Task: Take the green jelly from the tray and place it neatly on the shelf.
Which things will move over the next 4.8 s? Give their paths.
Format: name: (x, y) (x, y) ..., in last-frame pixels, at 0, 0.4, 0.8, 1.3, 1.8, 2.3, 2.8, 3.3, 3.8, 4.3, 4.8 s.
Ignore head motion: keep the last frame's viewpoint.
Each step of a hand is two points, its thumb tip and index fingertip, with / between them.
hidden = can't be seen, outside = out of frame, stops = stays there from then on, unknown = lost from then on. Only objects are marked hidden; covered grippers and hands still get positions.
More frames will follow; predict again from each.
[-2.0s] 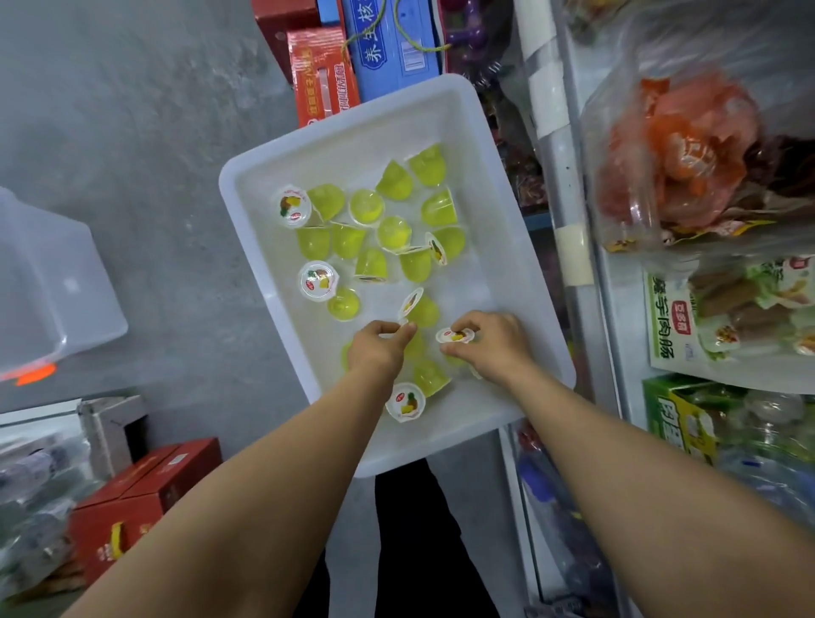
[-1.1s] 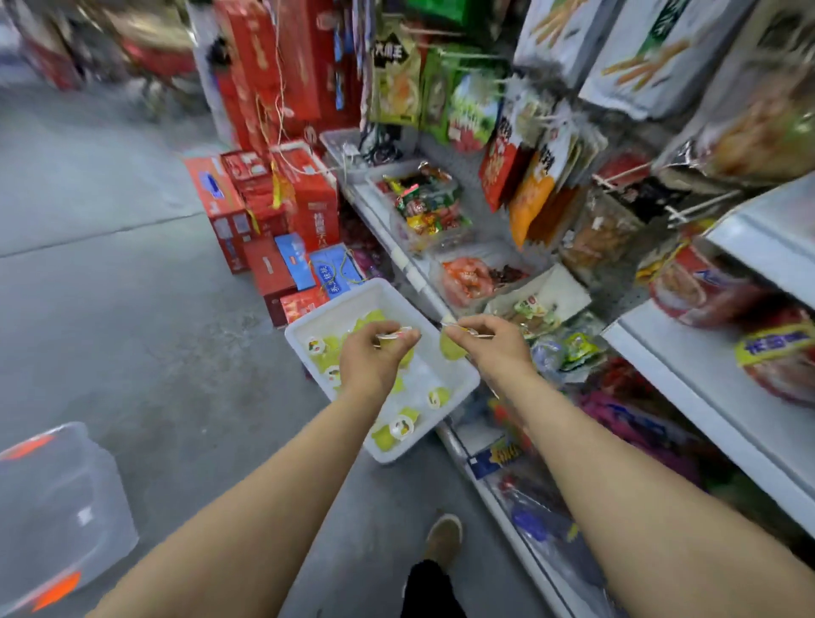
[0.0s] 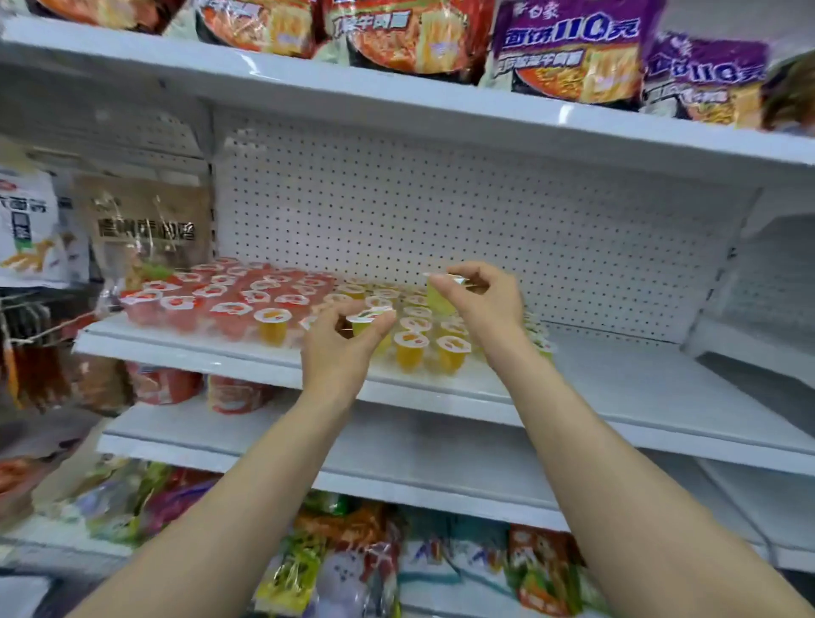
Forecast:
green jelly cup: (442, 296) (514, 356) (505, 368) (520, 379) (516, 367) stops
green jelly cup: (372, 326) (486, 343) (500, 347) (546, 352) (583, 352) (573, 370) (569, 370) (560, 373) stops
left hand: (393, 312)/(370, 305) (489, 335)/(459, 316) (496, 349)/(464, 325) (530, 334)/(495, 322) (540, 378)/(519, 350) (532, 387)/(519, 352) (534, 390)/(520, 349) (421, 324)/(406, 284) (172, 311)/(149, 286) outside outside
right hand: (430, 274)/(445, 274) (505, 354)/(515, 345) (500, 364)/(509, 359) (539, 334)/(520, 331) (567, 344)/(577, 344) (554, 366)/(563, 366) (552, 364)/(563, 364) (464, 304)/(471, 285) (215, 296)/(236, 275) outside outside

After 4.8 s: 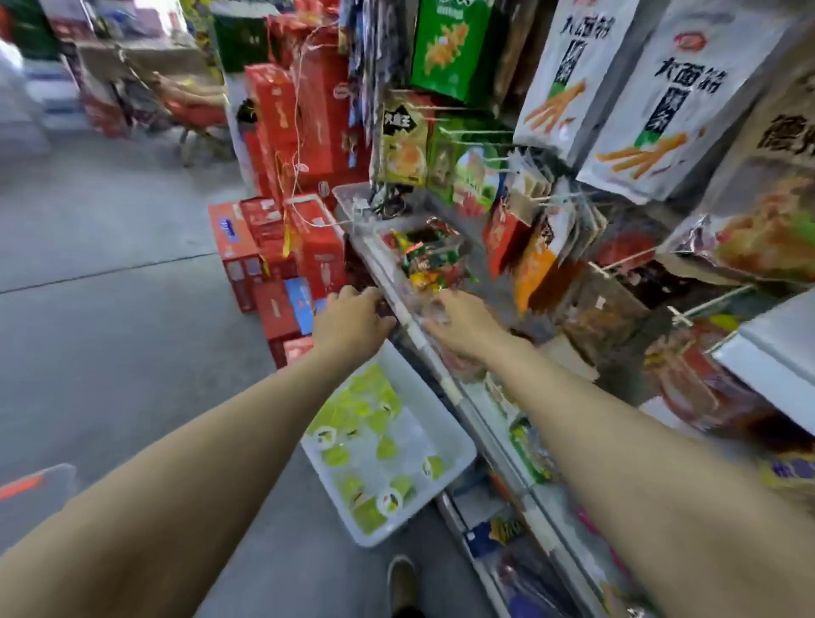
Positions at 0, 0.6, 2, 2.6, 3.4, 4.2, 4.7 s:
green jelly cup: (386, 449) (386, 449) (420, 428) outside hidden hidden hidden
green jelly cup: (352, 488) hidden (377, 446) outside hidden hidden hidden
left hand: (390, 318)/(377, 297) (382, 452)/(366, 443) (404, 450)/(381, 446) outside/(669, 549) unknown
right hand: (419, 320)/(435, 304) (407, 441)/(414, 433) (410, 417)/(423, 418) (811, 508)/outside unknown

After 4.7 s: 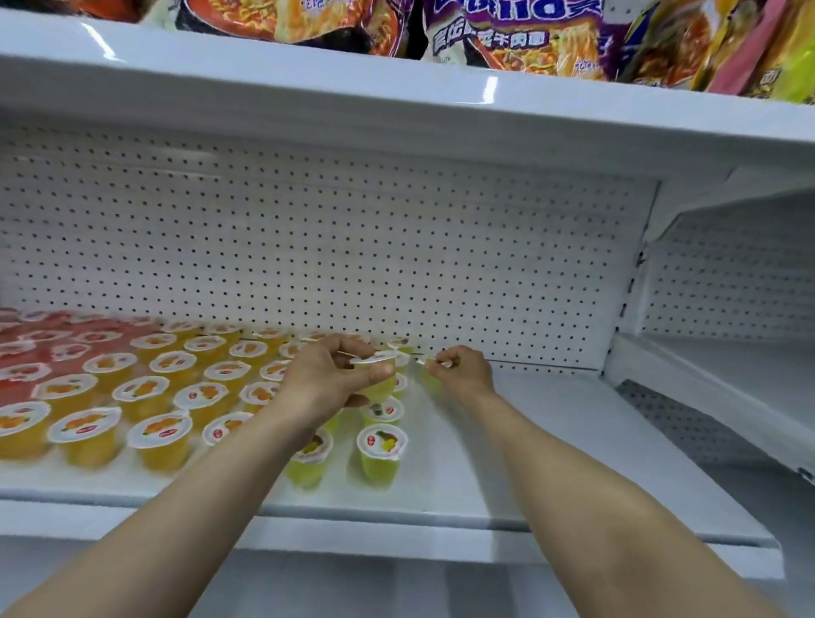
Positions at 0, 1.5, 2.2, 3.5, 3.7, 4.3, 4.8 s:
green jelly cup: (432, 373) (457, 354) (451, 356) (436, 351) stops
green jelly cup: (377, 375) (496, 334) (488, 349) (476, 355) stops
left hand: (391, 369)/(374, 356) (487, 316)/(470, 310) (459, 369)/(452, 342) (371, 324)/(361, 283) (264, 301)/(239, 275) outside unknown
right hand: (427, 364)/(437, 363) (490, 320)/(486, 320) (476, 341)/(481, 338) (411, 307)/(421, 284) (302, 285)/(320, 267) outside unknown

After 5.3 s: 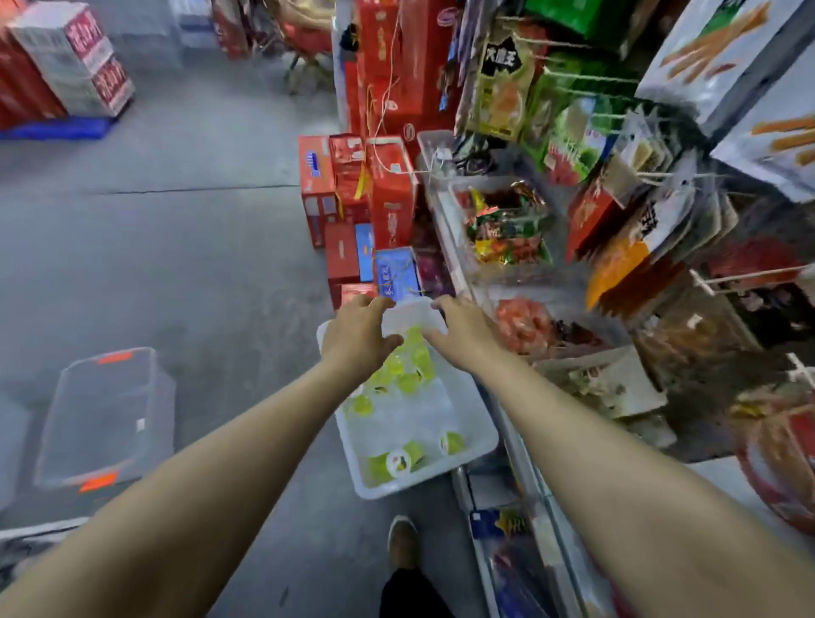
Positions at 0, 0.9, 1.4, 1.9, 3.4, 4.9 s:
green jelly cup: (451, 442) (442, 438) (448, 406) (606, 470) hidden hidden
green jelly cup: (399, 463) (399, 461) (396, 428) (496, 520) hidden hidden
left hand: (401, 339)/(389, 303) (400, 457)/(394, 452) (394, 422)/(384, 425) (491, 497)/(499, 476) unknown
right hand: (424, 332)/(434, 310) (438, 449)/(437, 432) (434, 411)/(449, 395) (572, 462)/(613, 430) unknown

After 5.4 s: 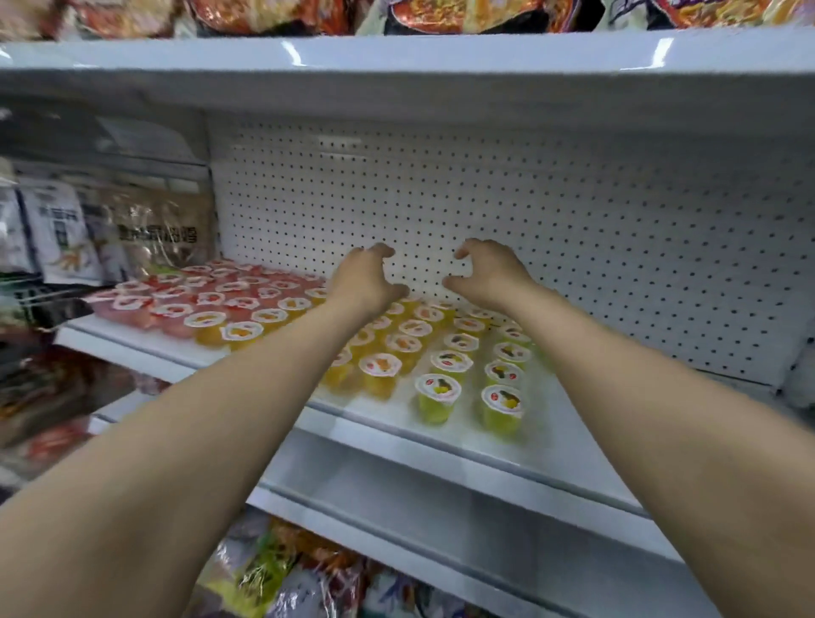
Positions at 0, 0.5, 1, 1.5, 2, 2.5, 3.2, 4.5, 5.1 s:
green jelly cup: outside outside outside outside outside outside outside (581, 340) (558, 376)
green jelly cup: outside outside outside outside outside outside outside (464, 360) (496, 353)
left hand: (408, 288)/(389, 250) (91, 305)/(69, 278) outside outside outside outside outside (475, 339)/(450, 330) (510, 351)/(483, 327)
right hand: (442, 279)/(458, 253) (126, 297)/(160, 272) outside outside outside outside outside (565, 312)/(599, 318) (549, 369)/(563, 367)

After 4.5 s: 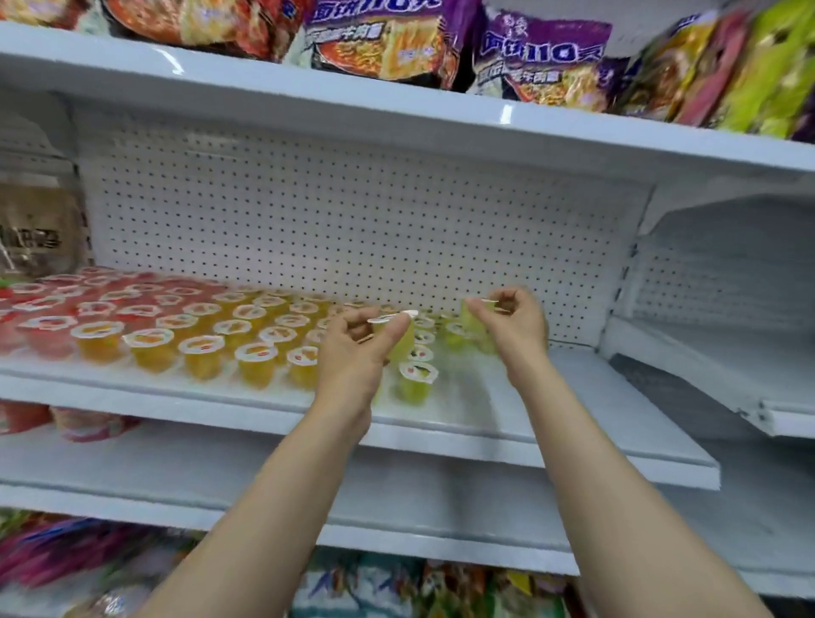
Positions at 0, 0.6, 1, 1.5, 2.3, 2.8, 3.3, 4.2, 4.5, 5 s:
green jelly cup: (478, 316) (461, 352) (464, 349) (469, 345) (464, 348) hidden hidden hidden hidden hidden
green jelly cup: (397, 334) (417, 331) (465, 330) (505, 336) (500, 353) hidden hidden hidden hidden hidden
left hand: (404, 317)/(382, 313) (428, 328)/(405, 312) (467, 314)/(443, 311) (475, 352)/(469, 337) (457, 338)/(445, 314) (218, 279)/(194, 262) outside outside outside outside
right hand: (465, 296)/(488, 299) (454, 347)/(464, 344) (482, 305)/(465, 308) (505, 334)/(513, 329) (475, 317)/(489, 304) (266, 270)/(276, 247) outside outside outside outside

